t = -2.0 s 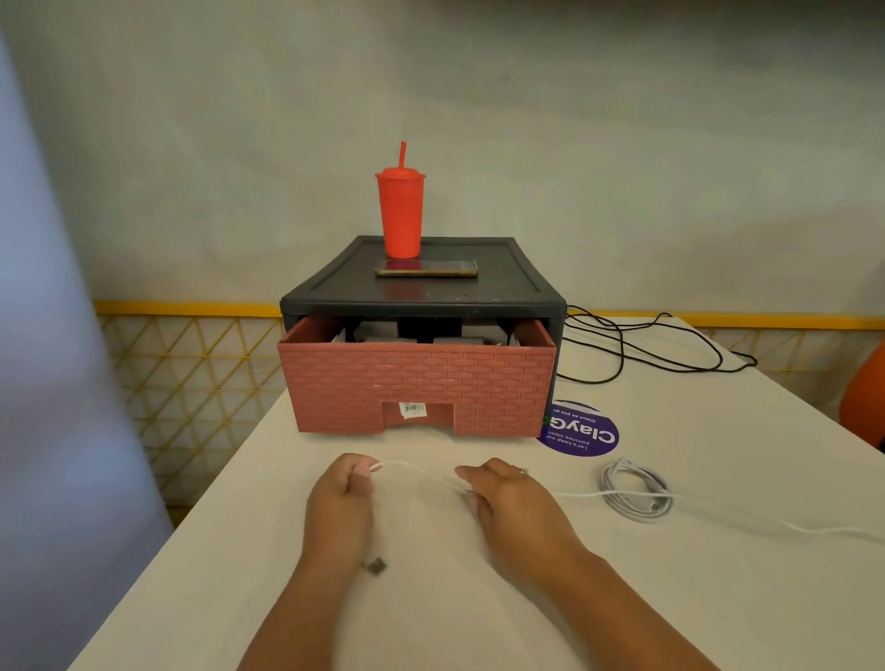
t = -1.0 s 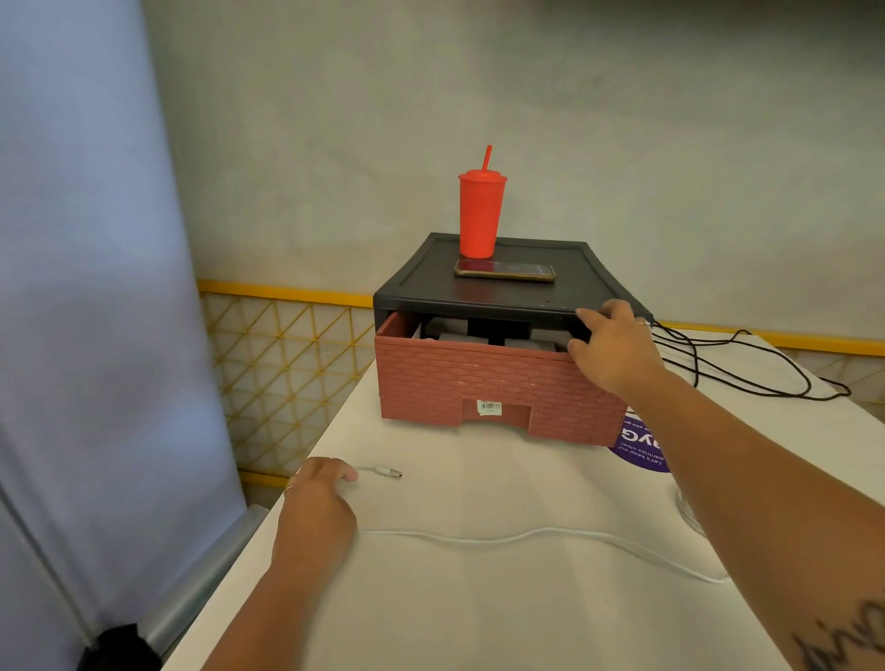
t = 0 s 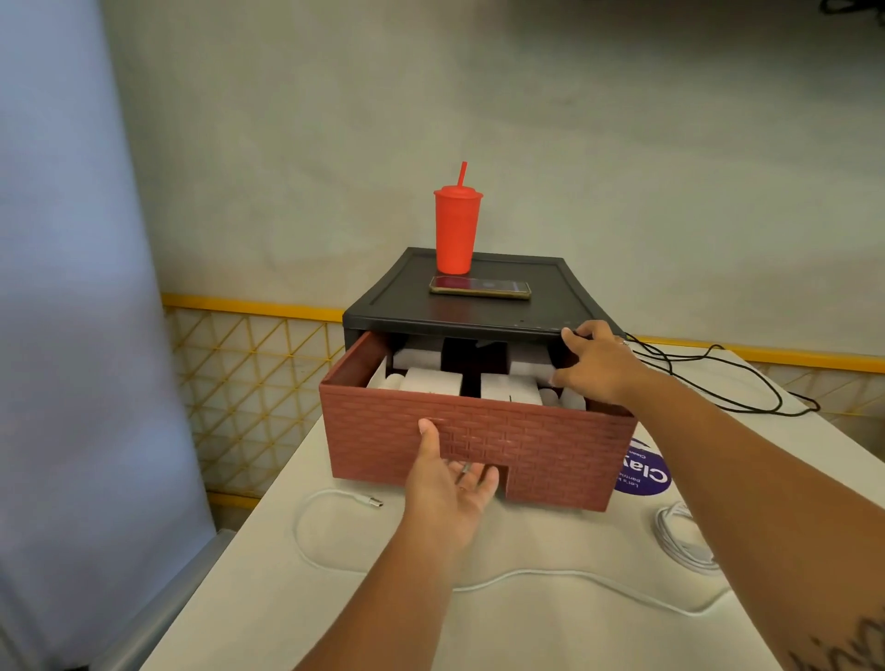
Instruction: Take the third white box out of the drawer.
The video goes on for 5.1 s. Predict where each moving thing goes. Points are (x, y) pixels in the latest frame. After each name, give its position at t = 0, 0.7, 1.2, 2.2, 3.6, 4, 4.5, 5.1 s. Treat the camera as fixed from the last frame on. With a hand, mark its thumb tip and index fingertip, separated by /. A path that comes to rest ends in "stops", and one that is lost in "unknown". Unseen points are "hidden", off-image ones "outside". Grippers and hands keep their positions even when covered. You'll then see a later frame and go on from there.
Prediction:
red-brown woven-pattern drawer: (474, 434) (467, 478) (465, 476) (482, 456) (522, 401) stops
white cardboard box: (512, 390) (512, 390) (508, 423) (571, 384) (577, 476) (571, 468) (570, 461) (597, 472)
small coiled white cable: (686, 537) (686, 537) (686, 537) (686, 537) (686, 537) (692, 538) (693, 472) (611, 491)
left hand: (431, 416)/(460, 439) (420, 460)/(449, 483) (418, 456)/(454, 479) (437, 432)/(471, 447) (501, 480)/(501, 431) (497, 489)/(485, 406) (501, 495)/(482, 401) (526, 503)/(512, 410)
right hand: (546, 372)/(560, 327) (565, 434)/(576, 398) (523, 430)/(526, 404) (574, 338)/(569, 347) (604, 466)/(600, 441) (710, 533)/(732, 554) (708, 463)/(713, 452) (629, 489)/(622, 482)

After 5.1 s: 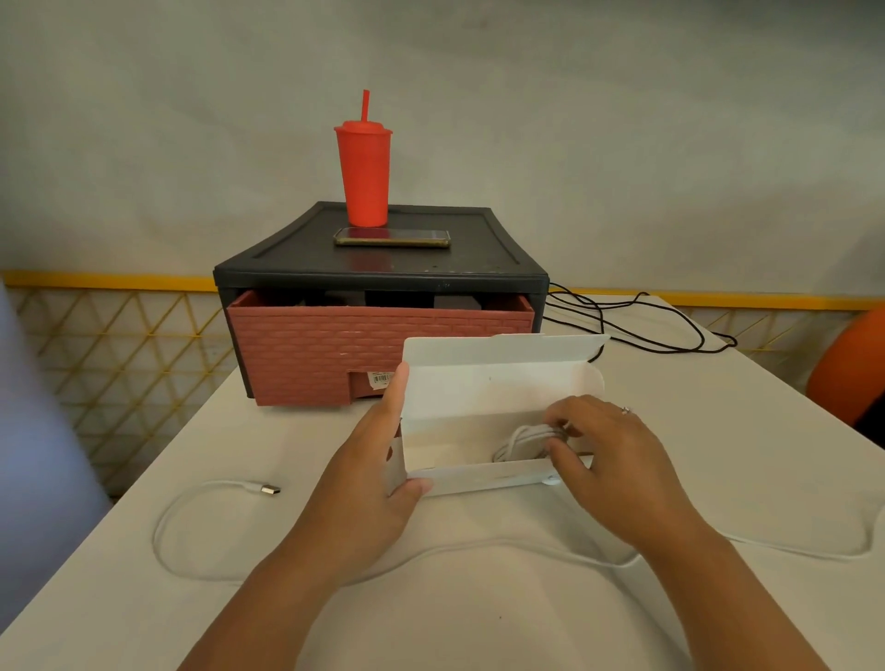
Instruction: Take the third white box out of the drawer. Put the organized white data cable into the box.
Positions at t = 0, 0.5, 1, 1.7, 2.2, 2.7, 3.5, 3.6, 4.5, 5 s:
white cardboard box: (491, 422) (485, 439) (478, 406) (430, 398) stops
long white USB cable: (477, 544) (477, 544) (477, 544) (477, 544) (460, 452) (426, 391) (397, 469) (396, 482) (456, 492) (405, 460)
left hand: (436, 469)/(402, 360) (420, 467)/(392, 363) (411, 467)/(402, 393) (390, 462)/(385, 407) (420, 438)/(422, 480) (292, 380)/(292, 409) (338, 393)/(337, 381) (352, 397)/(359, 400) (451, 443)/(445, 471) (393, 413)/(406, 378)
right hand: (550, 439)/(543, 433) (542, 447)/(572, 386) (528, 443)/(539, 389) (511, 432)/(500, 426) (506, 432)/(515, 452) (577, 433)/(564, 430) (420, 484)/(413, 476) (419, 502)/(426, 518) (455, 453)/(459, 489) (413, 501)/(422, 520)

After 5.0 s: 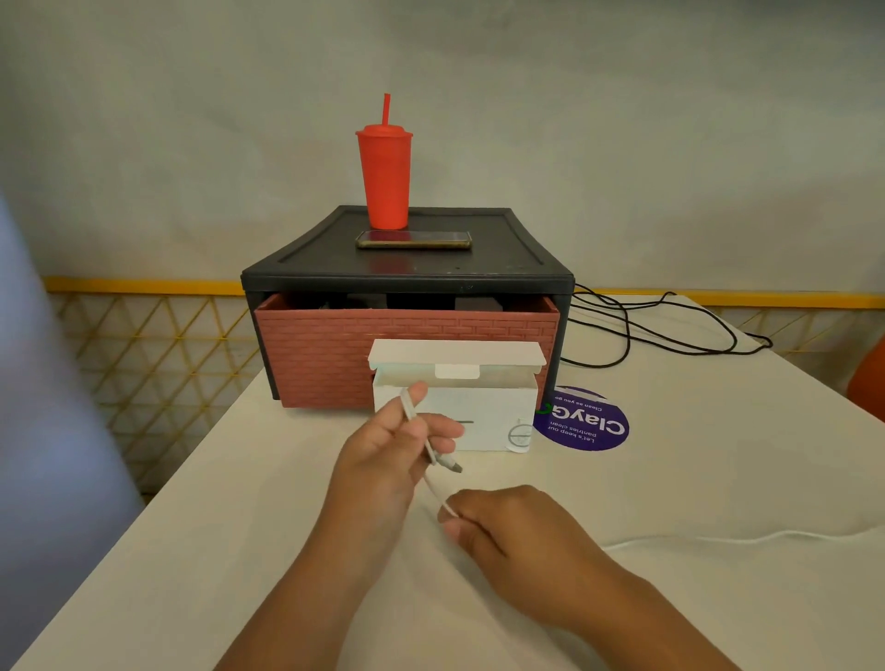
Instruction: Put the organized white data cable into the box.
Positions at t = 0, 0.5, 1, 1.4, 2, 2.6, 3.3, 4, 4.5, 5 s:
long white USB cable: (430, 463) (472, 506) (507, 504) (503, 479) (511, 467) (512, 472) (487, 521) (439, 448) (453, 452) (477, 472)
left hand: (419, 416)/(432, 380) (499, 476)/(519, 500) (486, 438)/(508, 478) (513, 494)/(500, 496) (480, 473)/(473, 452) (497, 466)/(507, 461) (471, 437)/(500, 496) (411, 410)/(462, 403) (453, 435)/(468, 397) (514, 474)/(511, 478)
right hand: (440, 505)/(449, 524) (495, 458)/(501, 467) (498, 435)/(489, 485) (516, 414)/(523, 467) (529, 413)/(543, 459) (531, 408)/(531, 461) (483, 452)/(497, 494) (461, 487)/(488, 515) (446, 524)/(494, 553) (479, 498)/(484, 503)

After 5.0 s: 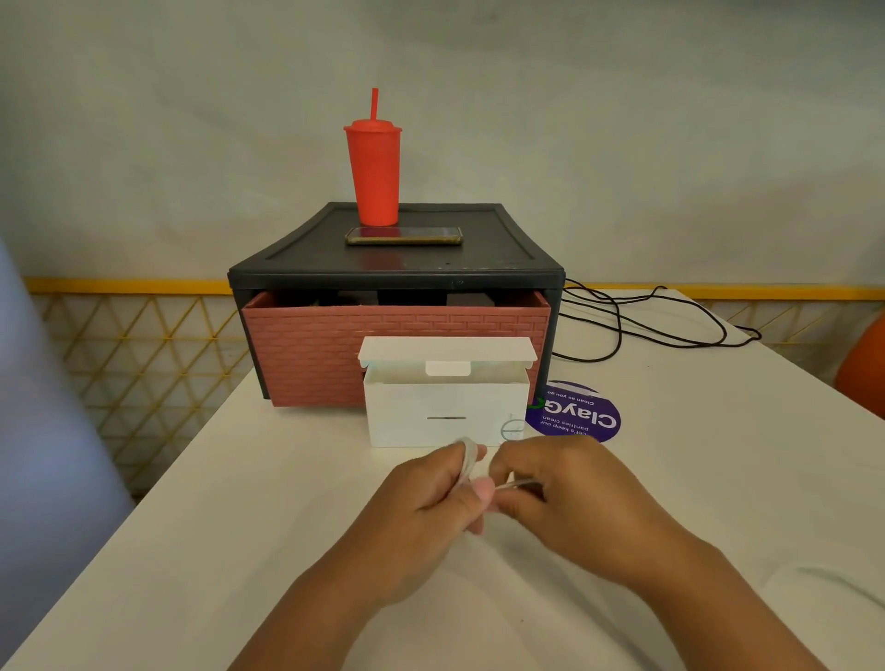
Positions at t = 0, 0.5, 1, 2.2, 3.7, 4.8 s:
long white USB cable: (469, 468) (477, 480) (425, 445) (469, 469) (474, 491) (465, 488)
left hand: (506, 469)/(503, 473) (469, 438)/(501, 454) (412, 405)/(443, 392) (457, 433)/(480, 440) (488, 499)/(496, 513) (439, 418)/(448, 478)
right hand: (470, 494)/(476, 499) (492, 441)/(477, 470) (449, 495)/(458, 512) (510, 436)/(515, 468) (482, 478)/(503, 483) (483, 455)/(469, 458)

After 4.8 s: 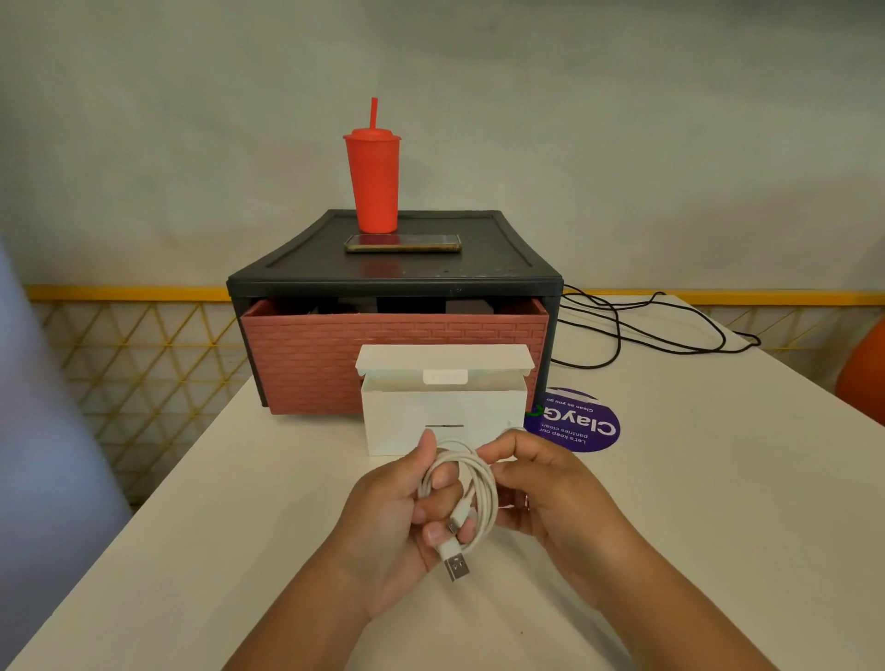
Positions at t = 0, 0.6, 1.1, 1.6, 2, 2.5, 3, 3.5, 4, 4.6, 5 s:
long white USB cable: (462, 498) (456, 489) (449, 495) (476, 522) (463, 501) (458, 491) (467, 479) (446, 478) (456, 485) (464, 482) (470, 485)
left hand: (436, 427)/(445, 488) (432, 433)/(458, 475) (431, 421)/(436, 483) (487, 469)/(469, 516) (450, 430)/(447, 484) (443, 427)/(477, 479) (448, 429)/(473, 473) (414, 410)/(420, 468) (445, 424)/(439, 487) (435, 438)/(452, 459) (438, 445)/(461, 467)
right hand: (480, 464)/(466, 468) (454, 499)/(451, 499) (485, 534)/(462, 478) (563, 474)/(569, 448) (478, 477)/(462, 459) (452, 484)/(463, 450) (456, 494)/(446, 475) (483, 455)/(463, 436) (477, 468)/(445, 462) (479, 457)/(460, 434) (475, 465)/(463, 428)

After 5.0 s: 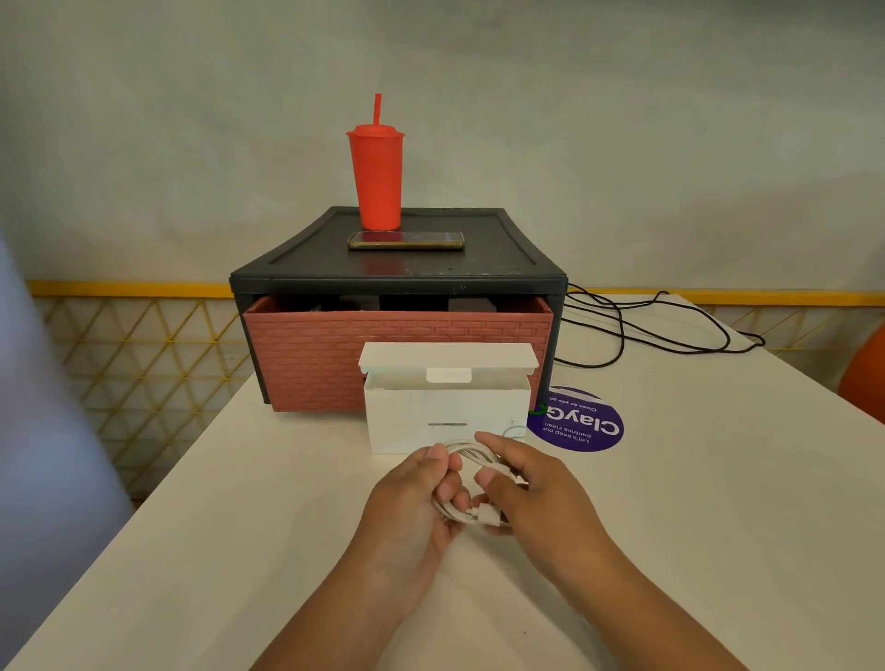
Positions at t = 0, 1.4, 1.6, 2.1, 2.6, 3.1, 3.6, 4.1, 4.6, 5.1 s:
white cardboard box: (448, 403) (448, 403) (448, 403) (448, 403) (448, 403) (452, 404) (453, 423) (495, 426) (578, 446) (547, 442)
long white USB cable: (473, 484) (490, 489) (489, 486) (505, 502) (531, 472) (525, 461) (537, 469) (577, 432) (488, 476) (495, 482)
left hand: (442, 444)/(464, 466) (468, 460)/(485, 493) (463, 456)/(481, 481) (478, 472)/(513, 489) (394, 430)/(385, 413) (400, 430)/(384, 392) (373, 419)/(380, 396) (434, 447)/(425, 364) (498, 491)/(485, 388) (493, 469)/(468, 380)
right hand: (479, 463)/(467, 426) (519, 433)/(499, 473) (515, 435)/(493, 475) (526, 446)/(494, 478) (562, 415)/(544, 468) (555, 409)/(523, 434) (566, 410)/(535, 446) (639, 376)/(612, 421) (491, 449)/(506, 471) (487, 479)/(504, 493)

